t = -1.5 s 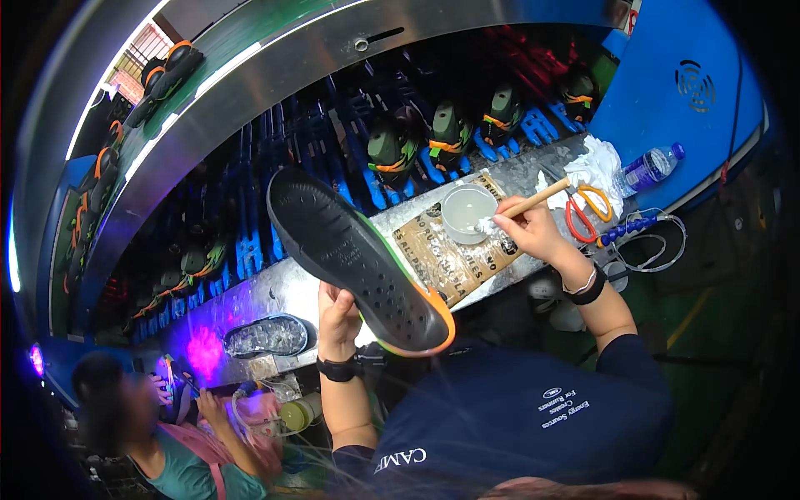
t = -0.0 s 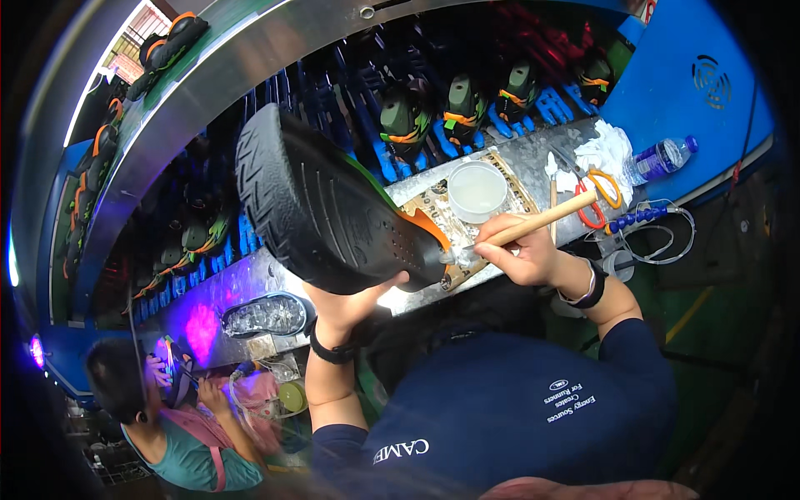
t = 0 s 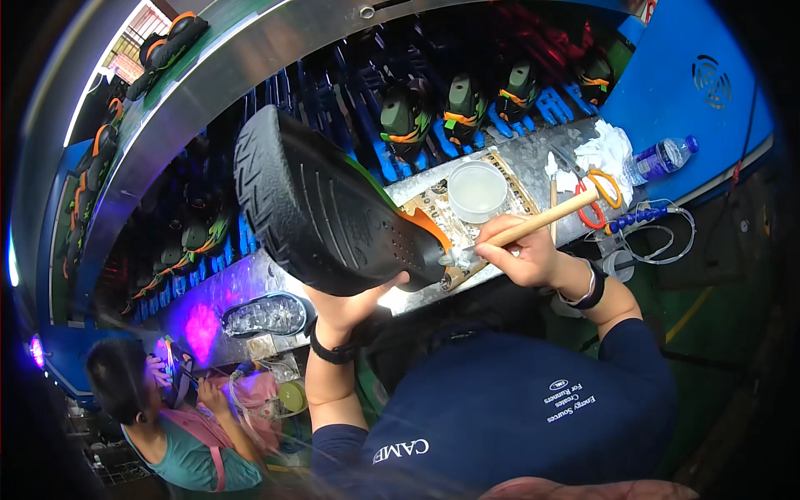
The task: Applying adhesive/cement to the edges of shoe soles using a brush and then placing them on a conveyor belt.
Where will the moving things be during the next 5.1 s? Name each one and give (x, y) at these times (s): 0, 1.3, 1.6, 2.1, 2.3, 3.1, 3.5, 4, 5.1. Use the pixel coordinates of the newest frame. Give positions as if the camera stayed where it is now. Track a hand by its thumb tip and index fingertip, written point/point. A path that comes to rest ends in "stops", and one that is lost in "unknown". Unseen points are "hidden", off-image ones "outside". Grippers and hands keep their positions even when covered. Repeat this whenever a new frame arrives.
wooden-handled glue brush: (528, 226) (532, 228) (523, 252) (517, 247) (515, 235) (515, 218) (660, 231) (635, 208) (622, 211)
black sole with orange and green trim: (340, 220) (373, 203) (373, 202) (390, 211) (396, 218) (412, 217) outside (187, 16) hidden
left hand: (399, 273)/(363, 233) (378, 245)/(354, 190) (379, 240)/(354, 185) (401, 252)/(372, 194) (410, 265)/(375, 198) (421, 259)/(390, 198) outside (196, 12)/(170, 27) outside
right hand: (478, 252)/(482, 249) (478, 244)/(480, 244) (471, 264)/(474, 260) (459, 240)/(466, 236) (457, 225)/(462, 223) (461, 208)/(467, 208) (617, 215)/(620, 207) (604, 197)/(605, 194) (593, 203)/(592, 199)

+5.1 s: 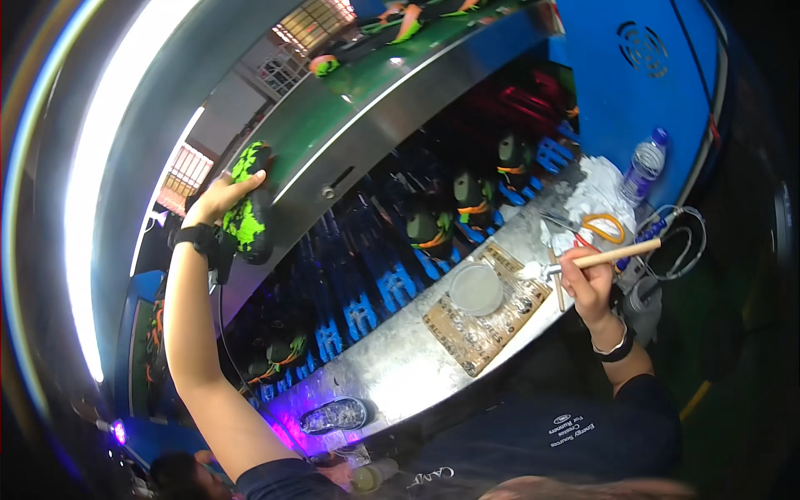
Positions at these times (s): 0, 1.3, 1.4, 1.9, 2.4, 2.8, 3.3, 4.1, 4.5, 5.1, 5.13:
wooden-handled glue brush: (598, 259) (520, 243) (524, 242) (518, 239) (493, 282) (477, 291) (489, 297) (491, 302) (485, 296) (477, 332) (477, 335)
black sole with orange and green trim: (250, 203) (399, 409) (402, 402) (417, 390) (422, 405) hidden hidden (417, 400) (423, 399) (418, 386) (417, 384)
left hand: (264, 180)/(247, 179) (382, 381)/(407, 363) (383, 377)/(408, 360) (388, 362)/(420, 351) (407, 368)/(434, 363) unknown
right hand: (566, 265)/(566, 261) (500, 262)/(502, 259) (501, 261)/(504, 258) (498, 260)/(499, 257) (466, 308)/(460, 299) (449, 312)/(442, 304) (461, 314)/(458, 308) (460, 322)/(458, 318) (452, 316)/(452, 313) (444, 360)/(444, 357) (444, 363)/(444, 360)

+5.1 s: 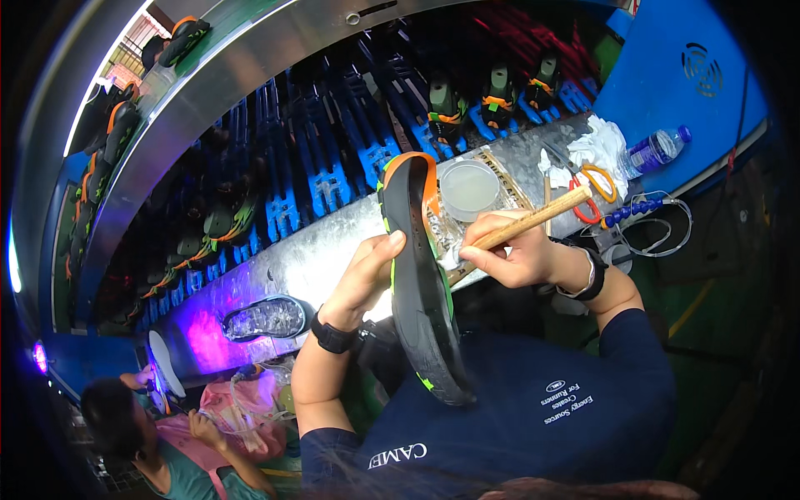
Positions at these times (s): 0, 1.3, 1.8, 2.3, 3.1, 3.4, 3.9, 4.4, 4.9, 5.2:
wooden-handled glue brush: (520, 225) (521, 201) (530, 229) (610, 212) (611, 191) (605, 187) (598, 187) (599, 196) (566, 166) (519, 165)
black sole with orange and green trim: (420, 279) (411, 280) (410, 272) (255, 152) (179, 21) hidden hidden hidden hidden hidden
black sole with orange and green trim: (185, 41) (185, 41) (185, 41) (185, 41) (185, 41) (185, 41) (174, 21) (210, 42) (186, 117) (337, 301)
left hand: (398, 233)/(426, 250) (393, 238)/(415, 246) (392, 231)/(412, 239) (244, 218)/(208, 142) (197, 31)/(174, 45) (208, 21)/(178, 35) (169, 25)/(127, 29) (232, 16)/(193, 18) (141, 57)/(220, 46) (294, 253)/(362, 240)
right hand: (469, 254)/(471, 249) (470, 219)/(469, 210) (473, 249)/(474, 242) (578, 218)/(575, 212) (579, 190)/(575, 189) (575, 184)/(573, 183) (571, 186)/(569, 185) (570, 197)/(566, 195) (524, 172)/(524, 169) (491, 175)/(493, 173)

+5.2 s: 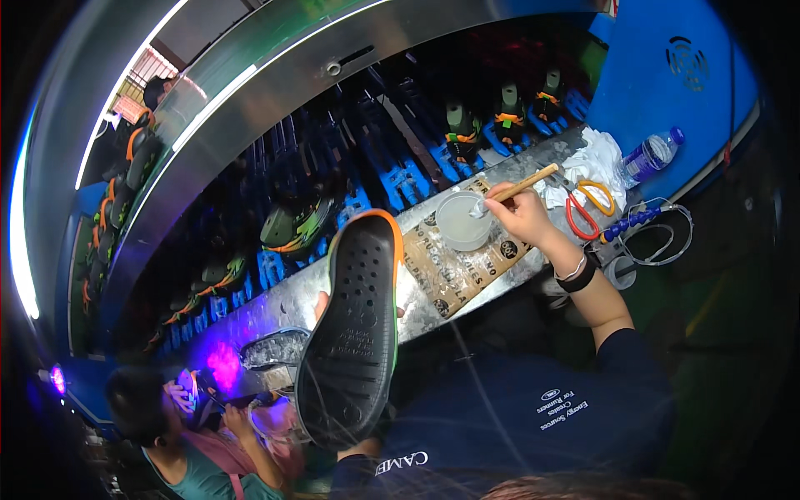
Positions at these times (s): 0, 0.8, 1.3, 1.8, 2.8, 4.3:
wooden-handled glue brush: (515, 190) (514, 194) (498, 214) (495, 216) (498, 221) (488, 238)
black sole with orange and green trim: (352, 327) (371, 334) (402, 350) (400, 348) (416, 338) (397, 317)
left hand: (312, 287)/(372, 273) (334, 300)/(381, 287) (360, 299)/(404, 289) (367, 300)/(402, 287) (387, 301)/(395, 266) (380, 319)/(350, 240)
right hand: (489, 202)/(491, 200) (483, 218)/(484, 215) (456, 238)/(452, 229) (452, 234)/(452, 229) (451, 242)/(456, 241) (427, 250)/(431, 242)

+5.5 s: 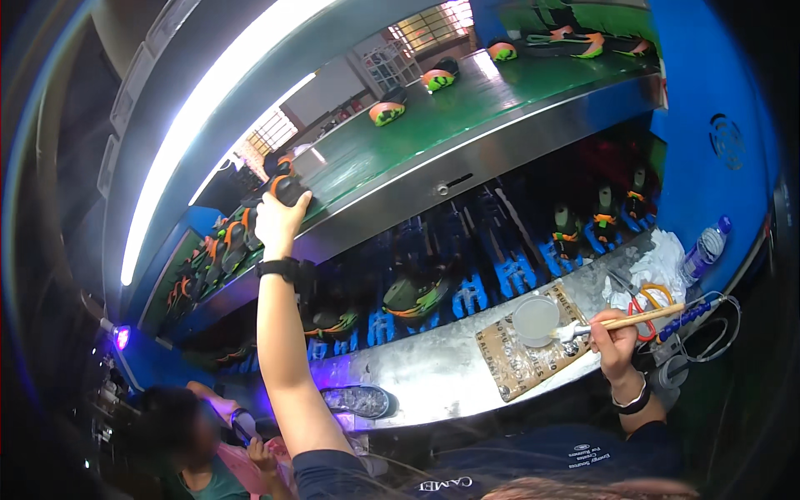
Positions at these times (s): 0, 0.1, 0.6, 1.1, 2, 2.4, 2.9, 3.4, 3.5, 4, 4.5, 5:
wooden-handled glue brush: (622, 321) (625, 323) (624, 321) (621, 329) (628, 328) (628, 326) (632, 322) (630, 323) (628, 325) (606, 295) (573, 297) (578, 304)
black sole with orange and green trim: hidden hidden (285, 183) (288, 180) (282, 166) (302, 136) (305, 162) (313, 157) (315, 156) (328, 264) (419, 379) (414, 348)
left hand: (310, 196)/(282, 202) (301, 201)/(270, 209) (273, 188)/(236, 196) (308, 186)/(232, 191) (263, 172)/(258, 180) (281, 152)/(268, 165) (280, 169)/(291, 159) (319, 160)/(308, 158) (315, 159)/(304, 153) (277, 297)/(300, 257) (395, 392)/(419, 373) (430, 382)/(417, 352)
right hand: (593, 327)/(593, 323) (595, 328)/(595, 323) (592, 327)/(594, 323) (589, 335)/(590, 331) (598, 332)/(599, 328) (597, 329)/(598, 326) (599, 327)/(601, 323) (598, 327)/(600, 324) (599, 329)/(600, 325) (573, 307)/(575, 306) (551, 314)/(555, 311) (550, 324)/(552, 321)

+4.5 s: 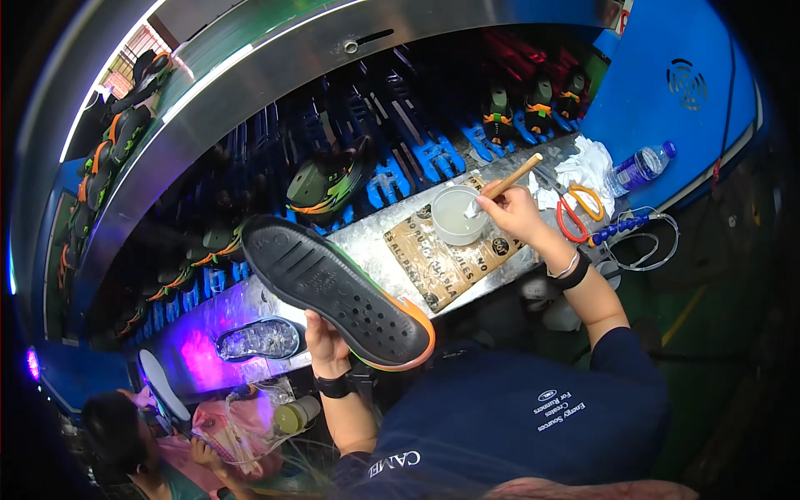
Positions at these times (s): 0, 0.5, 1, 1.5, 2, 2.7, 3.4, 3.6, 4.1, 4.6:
wooden-handled glue brush: (505, 184) (519, 189) (503, 219) (502, 229) (507, 225) (505, 226) (499, 245) (502, 240) (499, 250) (498, 241)
black sole with orange and green trim: (335, 290) (325, 250) (336, 228) (334, 232) (330, 240) (335, 215) (352, 220) (363, 222) (363, 221) (371, 233)
left hand: (310, 311)/(332, 282) (354, 293)/(329, 255) (387, 289)/(366, 253) (392, 297)/(362, 253) (396, 304)/(364, 254) (362, 267)/(334, 209) (362, 255)/(344, 202) (369, 258)/(353, 206) (371, 258)/(353, 203) (380, 264)/(364, 210)
right hand: (480, 201)/(484, 198) (486, 210)/(487, 208) (460, 248)/(460, 241) (460, 254)/(462, 251) (463, 246)/(464, 243) (460, 252)/(461, 249) (445, 265)/(447, 260) (444, 254)/(445, 249) (447, 268)/(449, 263) (446, 254)/(447, 248)

